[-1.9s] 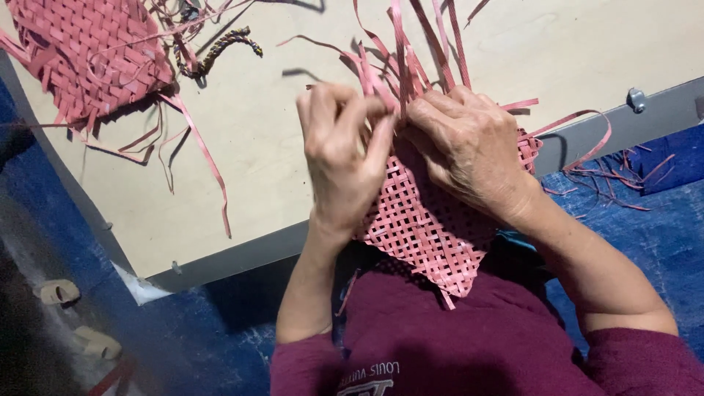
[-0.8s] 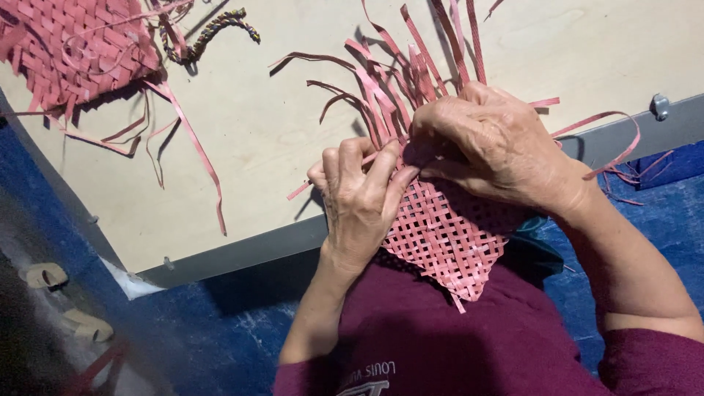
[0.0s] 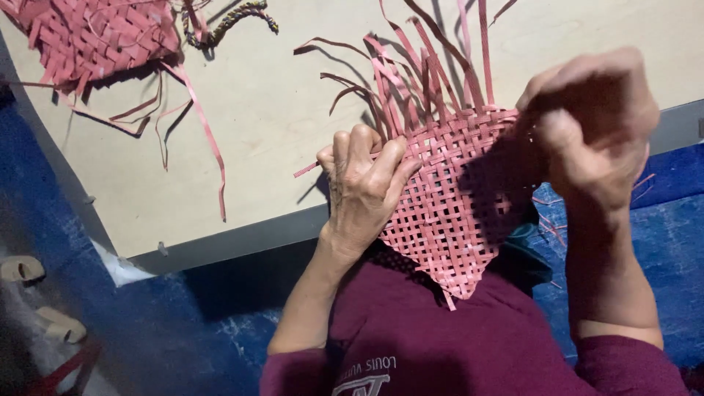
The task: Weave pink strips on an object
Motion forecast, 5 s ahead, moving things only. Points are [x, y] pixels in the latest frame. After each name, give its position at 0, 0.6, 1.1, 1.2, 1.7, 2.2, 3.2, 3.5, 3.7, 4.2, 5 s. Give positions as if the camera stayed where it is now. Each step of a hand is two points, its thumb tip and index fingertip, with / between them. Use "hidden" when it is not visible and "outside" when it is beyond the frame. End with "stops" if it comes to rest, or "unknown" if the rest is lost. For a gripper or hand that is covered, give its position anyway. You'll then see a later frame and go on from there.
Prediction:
left hand: [422, 154]/[398, 153] [423, 159]/[400, 147] [422, 159]/[398, 147] [415, 147]/[401, 141] [350, 181]/[343, 160] [389, 112]/[362, 64] [399, 106]/[387, 108] [408, 101]/[397, 83] [407, 116]/[396, 124] [414, 188]/[421, 182] [392, 159]/[393, 153]
right hand: [539, 110]/[561, 85] [484, 134]/[493, 98] [477, 127]/[500, 92] [454, 140]/[437, 125] [394, 165]/[378, 136] [408, 145]/[407, 142] [405, 142]/[407, 137] [406, 137]/[405, 129] [410, 133]/[409, 128] [406, 133]/[405, 128] [410, 139]/[401, 141]

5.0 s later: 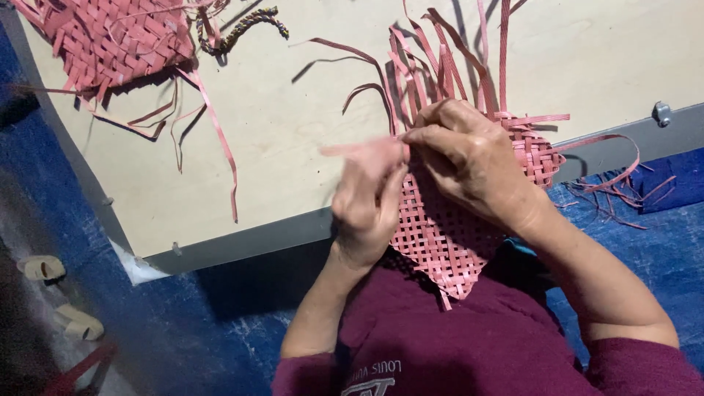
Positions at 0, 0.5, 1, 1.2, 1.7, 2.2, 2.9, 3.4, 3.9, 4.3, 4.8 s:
pink diamond-shaped open weave with loose strips: [455, 198] [450, 199] [448, 198] [447, 204] [447, 214] [456, 206] [468, 198] stops
left hand: [401, 162]/[402, 156] [408, 151]/[404, 133] [393, 149]/[407, 130] [387, 153]/[394, 140] [375, 170]/[372, 143] [415, 142]/[418, 109] [419, 135]/[420, 116] [417, 149]/[420, 150] [433, 158]/[415, 155] [413, 142]/[424, 88] [390, 117]/[383, 92]
right hand: [419, 142]/[410, 145] [423, 150]/[422, 124] [429, 149]/[423, 136] [422, 149]/[423, 133] [427, 164]/[422, 132] [428, 146]/[423, 137] [437, 134]/[429, 124] [433, 132]/[426, 128] [433, 127]/[423, 125] [438, 125]/[425, 120] [448, 116]/[446, 105]

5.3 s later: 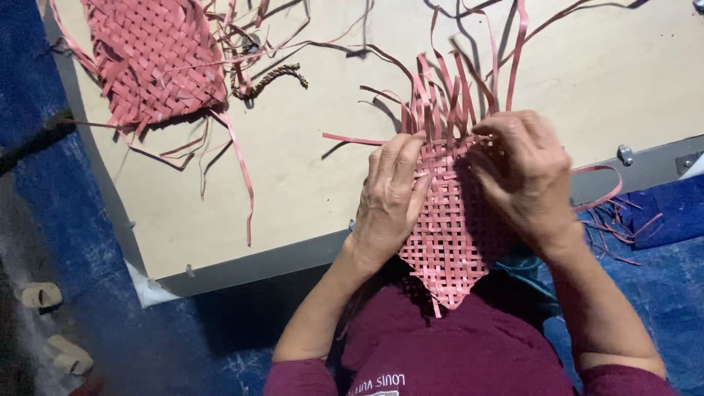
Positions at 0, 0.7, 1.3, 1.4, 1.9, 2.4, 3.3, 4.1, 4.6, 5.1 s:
left hand: [426, 174]/[424, 132] [423, 185]/[440, 145] [421, 177]/[437, 146] [421, 173]/[434, 145] [416, 179]/[430, 155] [408, 182]/[393, 152] [396, 184]/[392, 164] [402, 190]/[394, 175] [397, 182]/[399, 171] [391, 163]/[390, 165]
right hand: [474, 155]/[476, 127] [466, 171]/[476, 140] [472, 178]/[480, 145] [474, 178]/[478, 146] [444, 156]/[428, 144] [427, 173]/[419, 147] [424, 174]/[416, 154] [415, 175]/[417, 154] [414, 172]/[415, 152] [425, 168]/[419, 150]

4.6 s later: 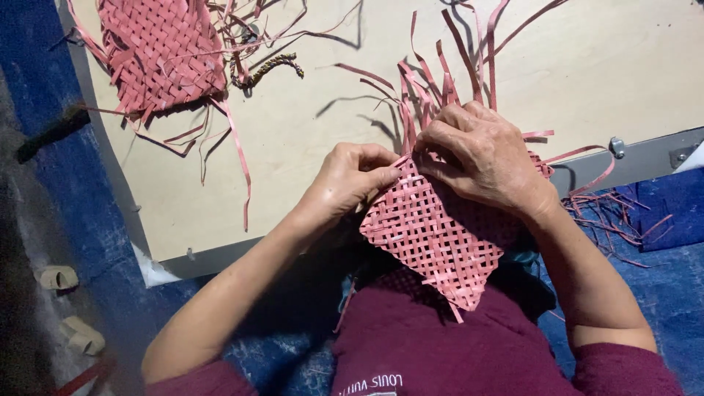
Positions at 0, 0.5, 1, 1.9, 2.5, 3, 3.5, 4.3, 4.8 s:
left hand: [403, 173]/[405, 163] [397, 154]/[396, 156] [389, 155]/[394, 157] [410, 160]/[410, 169] [402, 169]/[384, 162] [410, 177]/[399, 148] [414, 168]/[394, 162] [401, 184]/[394, 179] [377, 190]/[388, 193]
right hand: [420, 164]/[422, 143] [432, 160]/[426, 141] [433, 163]/[426, 140] [433, 162]/[425, 139] [428, 163]/[414, 144] [436, 164]/[412, 157] [477, 145]/[447, 125] [459, 141]/[447, 133] [455, 144]/[443, 138]

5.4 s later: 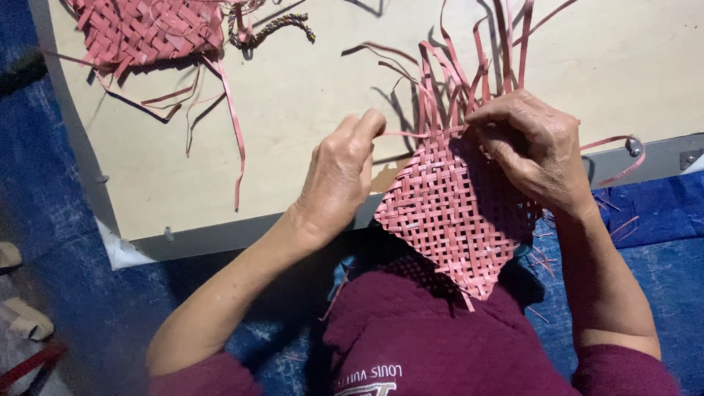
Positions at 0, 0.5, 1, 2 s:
left hand: [353, 146]/[380, 136] [383, 112]/[390, 116] [412, 120]/[407, 112] [414, 147]/[420, 134]
right hand: [489, 133]/[471, 119] [483, 134]/[471, 120] [461, 150]/[454, 130] [442, 176]/[435, 139]

